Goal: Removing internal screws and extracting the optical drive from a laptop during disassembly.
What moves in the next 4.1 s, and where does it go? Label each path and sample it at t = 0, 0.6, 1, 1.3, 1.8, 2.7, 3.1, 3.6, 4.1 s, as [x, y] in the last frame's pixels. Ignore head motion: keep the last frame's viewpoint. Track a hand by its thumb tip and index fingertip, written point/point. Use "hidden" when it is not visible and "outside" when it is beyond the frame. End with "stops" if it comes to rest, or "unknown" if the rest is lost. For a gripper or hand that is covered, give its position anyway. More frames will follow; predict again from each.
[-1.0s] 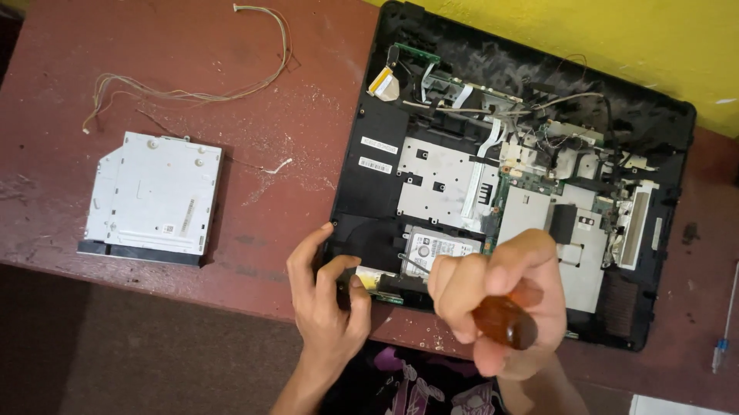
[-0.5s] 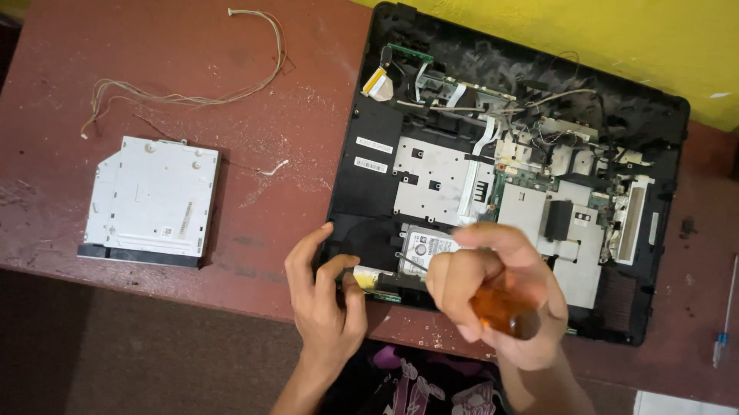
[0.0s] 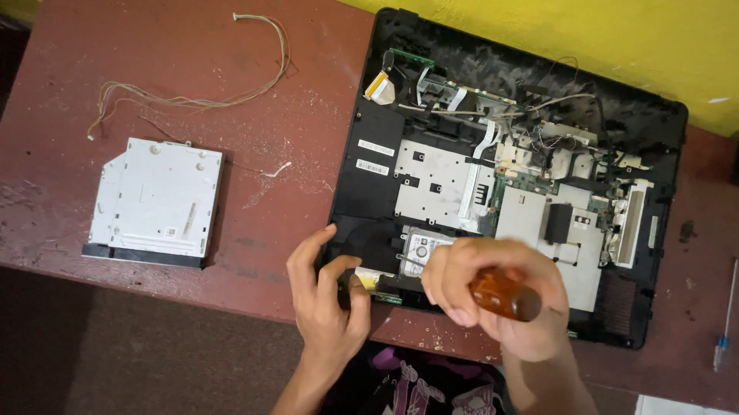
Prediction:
screwdriver with amber handle: [492, 292] [490, 289] [490, 295] [489, 276] [487, 296] [476, 280] [474, 287] [480, 278] [480, 292]
left hand: [349, 276]/[356, 263] [351, 276]/[357, 263] [398, 299]/[380, 275] [437, 321]/[399, 278] [435, 307]/[397, 285] stops
right hand: [501, 273]/[464, 262] [498, 295]/[455, 247] [488, 326]/[475, 276] [494, 280]/[471, 232] [473, 323]/[468, 277] [467, 288]/[475, 259] [448, 296]/[524, 280] [443, 281]/[523, 281] [449, 306]/[536, 291]

